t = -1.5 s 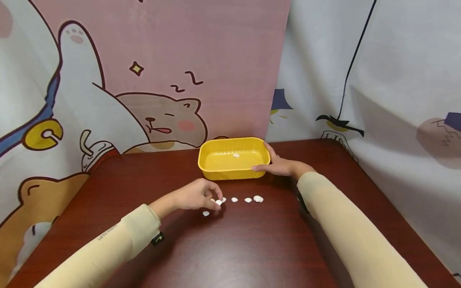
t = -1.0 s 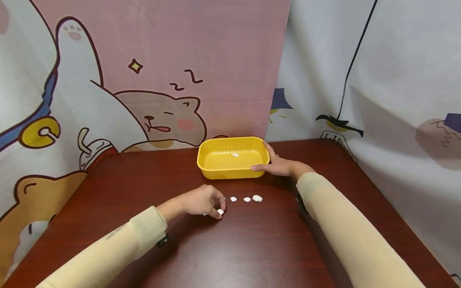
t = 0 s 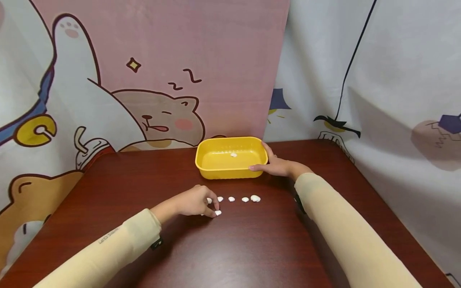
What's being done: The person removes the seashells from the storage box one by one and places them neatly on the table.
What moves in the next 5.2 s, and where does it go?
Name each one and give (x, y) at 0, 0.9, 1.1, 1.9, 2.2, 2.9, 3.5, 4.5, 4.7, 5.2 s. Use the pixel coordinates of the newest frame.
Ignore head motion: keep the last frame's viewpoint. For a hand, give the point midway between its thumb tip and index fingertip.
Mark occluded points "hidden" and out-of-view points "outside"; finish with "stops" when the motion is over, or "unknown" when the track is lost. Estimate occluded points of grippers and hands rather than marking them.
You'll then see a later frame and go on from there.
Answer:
left hand: (222, 215) (251, 168) (252, 169) (259, 166) stops

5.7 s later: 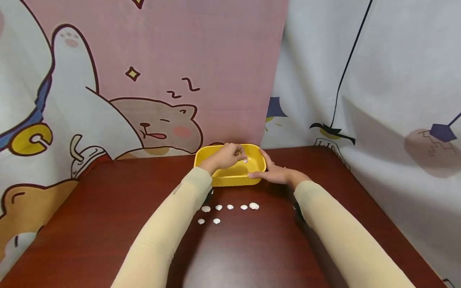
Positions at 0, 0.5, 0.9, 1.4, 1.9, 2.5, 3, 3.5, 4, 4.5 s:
small white seashell: (245, 160) (234, 156) (230, 174) (227, 201) (228, 219) (229, 222) (230, 223) (228, 217) (228, 220) (224, 222)
left hand: (251, 159) (240, 155) (236, 173) (232, 200) (235, 218) (235, 218) (236, 224) (233, 219) (235, 224) (229, 223)

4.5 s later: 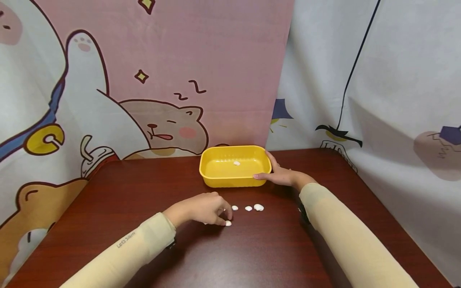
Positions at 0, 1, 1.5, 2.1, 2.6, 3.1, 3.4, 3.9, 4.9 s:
white seashell: (237, 163) (237, 163) (237, 163) (236, 164) (236, 165) (239, 161) (243, 154) (241, 173) (251, 216)
left hand: (234, 224) (242, 166) (244, 160) (241, 165) (240, 167) (243, 163) (247, 157) (245, 176) (255, 218)

